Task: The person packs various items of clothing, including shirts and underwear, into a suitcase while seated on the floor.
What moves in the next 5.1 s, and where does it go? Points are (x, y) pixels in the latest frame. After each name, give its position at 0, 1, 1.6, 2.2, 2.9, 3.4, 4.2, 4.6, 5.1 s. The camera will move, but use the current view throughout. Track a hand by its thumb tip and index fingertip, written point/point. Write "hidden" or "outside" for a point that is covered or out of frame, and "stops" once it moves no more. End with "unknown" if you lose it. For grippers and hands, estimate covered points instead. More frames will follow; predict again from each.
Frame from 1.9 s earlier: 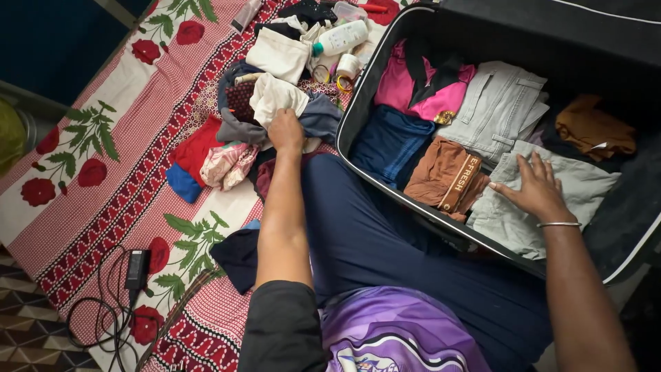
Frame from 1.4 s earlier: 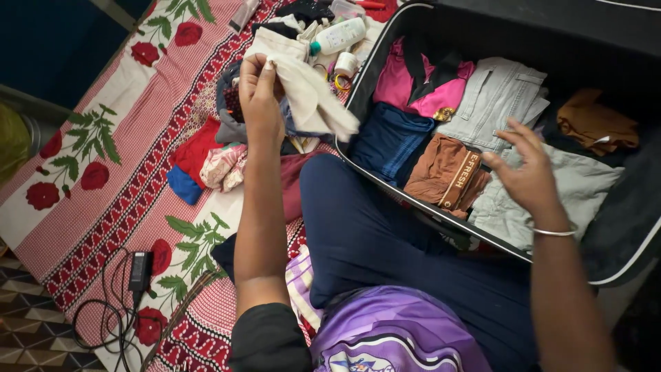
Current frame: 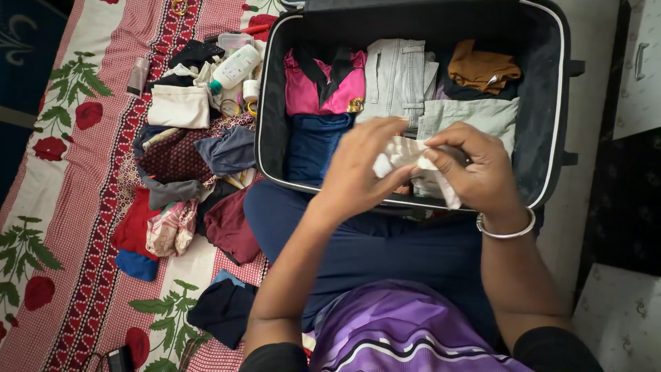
white sleeveless undershirt: (411, 160) (420, 162) (425, 141) (429, 159) (423, 129) (432, 129) (439, 118) (426, 133) (434, 126)
left hand: (406, 166)/(398, 129) (405, 156)/(405, 154) (404, 152)/(409, 146) (351, 136)/(344, 130) (350, 119)/(346, 110) (346, 101)/(361, 100) (340, 99)/(350, 94) (322, 109)/(346, 98) (336, 117)/(336, 104)
right hand: (429, 155)/(431, 146) (450, 159)/(462, 142) (451, 141)/(452, 128) (520, 115)/(525, 107) (505, 113)/(513, 109) (531, 115)/(521, 95) (559, 87)/(538, 82) (527, 99)/(508, 93) (537, 107)/(521, 94)

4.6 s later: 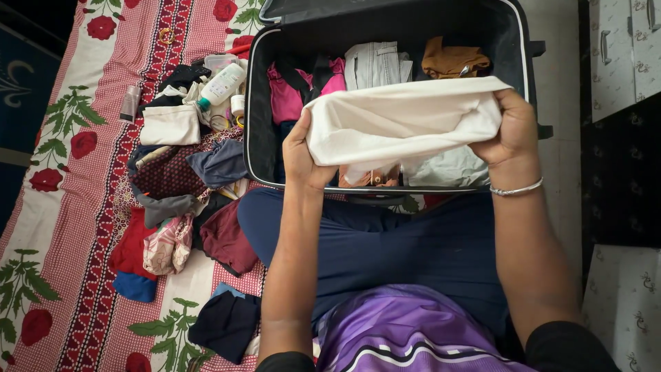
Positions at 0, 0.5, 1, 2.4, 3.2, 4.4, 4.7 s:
white sleeveless undershirt: (405, 124) (409, 115) (413, 156) (398, 144) (421, 154) (418, 161) (416, 155)
left hand: (305, 111)/(327, 99) (319, 117)/(318, 105) (411, 149)/(405, 124) (321, 116)/(323, 104) (380, 147)/(385, 134) (376, 150)/(379, 140) (370, 135)/(362, 122)
right hand: (494, 84)/(476, 80) (500, 87)/(484, 77) (420, 139)/(411, 134) (462, 138)/(468, 138) (460, 117)/(463, 116) (435, 138)/(442, 128) (451, 125)/(456, 126)

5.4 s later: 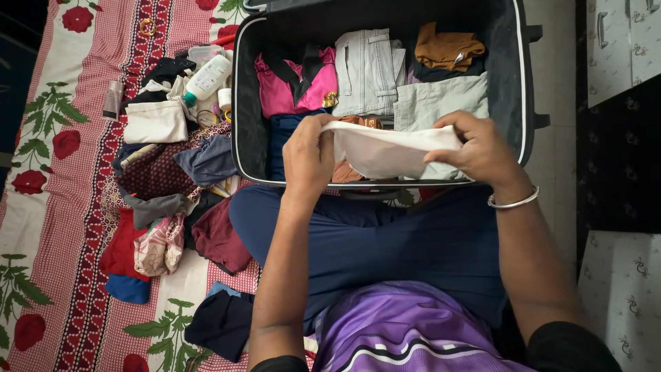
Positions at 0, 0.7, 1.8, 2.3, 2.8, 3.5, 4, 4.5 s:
white sleeveless undershirt: (390, 149) (387, 93) (388, 110) (391, 105) (392, 105) (397, 103) (392, 105) (389, 103)
left hand: (329, 128)/(331, 119) (299, 65)/(298, 58) (344, 125)/(337, 118) (368, 144)/(361, 133) (371, 159)/(367, 147) (370, 156)/(362, 150) (355, 153)/(355, 150) (350, 141)/(347, 136)
right hand: (428, 158)/(437, 133) (459, 69)/(461, 61) (446, 97)/(446, 90) (458, 96)/(459, 87) (454, 83)/(461, 81) (455, 86)/(457, 80) (418, 141)/(414, 134) (414, 147)/(411, 141)

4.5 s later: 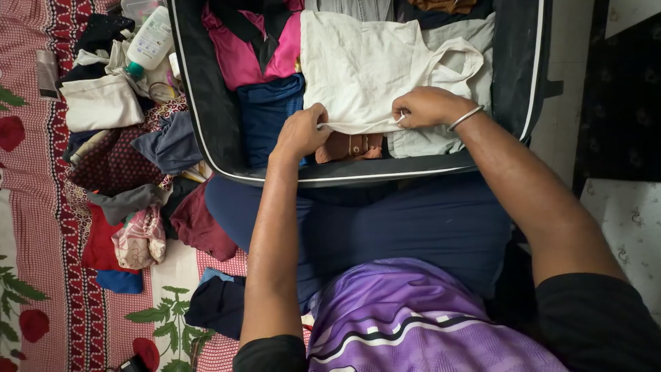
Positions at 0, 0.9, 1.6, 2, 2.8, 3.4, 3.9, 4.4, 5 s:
white sleeveless undershirt: (370, 72) (365, 71) (363, 72) (367, 74) (370, 78) (368, 84) (368, 86) (365, 92) (365, 93)
left hand: (325, 128)/(321, 120) (304, 101)/(302, 93) (302, 79)/(297, 70) (309, 48)/(305, 18) (302, 57)/(302, 48) (304, 83)/(296, 71) (303, 80)/(303, 68) (295, 83)/(294, 76) (317, 104)/(307, 103)
right hand: (401, 126)/(398, 116) (410, 99)/(408, 93) (410, 76)/(416, 66) (407, 75)/(405, 48) (408, 67)/(414, 58) (409, 75)/(423, 71) (412, 72)/(411, 66) (413, 89)/(413, 82) (416, 95)/(416, 87)

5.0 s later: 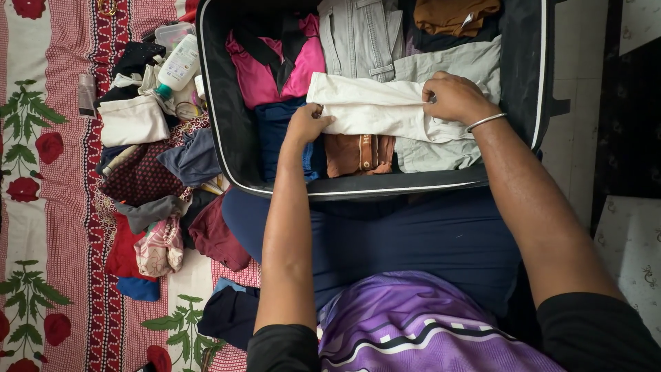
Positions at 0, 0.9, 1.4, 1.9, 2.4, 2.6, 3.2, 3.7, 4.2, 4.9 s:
white sleeveless undershirt: (378, 107) (382, 108) (386, 109) (390, 107) (389, 106) (390, 107) (388, 107) (385, 106) (357, 111) (358, 108)
left hand: (332, 118)/(323, 117) (330, 101)/(313, 107) (327, 104)/(316, 108) (327, 104)/(324, 104) (319, 98)/(312, 97) (319, 99)/(311, 97) (322, 101)/(314, 98) (322, 101)/(307, 98) (319, 103)/(302, 96) (350, 139)/(341, 140)
right hand: (428, 110)/(428, 102) (420, 108)/(420, 99) (441, 83)/(445, 78) (454, 104)/(461, 84) (461, 96)/(464, 84) (462, 104)/(467, 89) (448, 94)/(458, 87) (446, 96)/(446, 99) (373, 81)/(373, 77) (390, 100)/(390, 76)

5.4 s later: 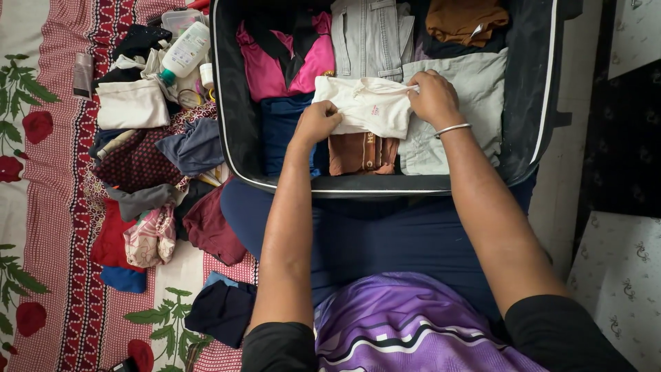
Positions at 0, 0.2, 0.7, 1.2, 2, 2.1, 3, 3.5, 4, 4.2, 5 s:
white sleeveless undershirt: (366, 106) (366, 107) (367, 104) (402, 97) (376, 102) (376, 102) (374, 92) (383, 177) (379, 182) (382, 180) (403, 176)
left hand: (341, 116)/(335, 115) (344, 120)/(336, 117) (326, 100)/(312, 95) (327, 99)/(314, 95) (330, 99)/(318, 94) (330, 99)/(319, 94) (340, 113)/(372, 104) (331, 156)/(380, 133) (342, 152)/(384, 134) (338, 152)/(388, 140) (358, 154)/(408, 130)
right hand: (409, 92)/(412, 86) (404, 96)/(420, 76) (407, 101)/(424, 71) (452, 77)/(474, 49) (394, 87)/(399, 75) (399, 86)/(414, 68) (382, 138)/(389, 119) (396, 179)/(411, 133) (394, 166)/(402, 145) (389, 192)/(412, 143) (414, 175)/(421, 142)

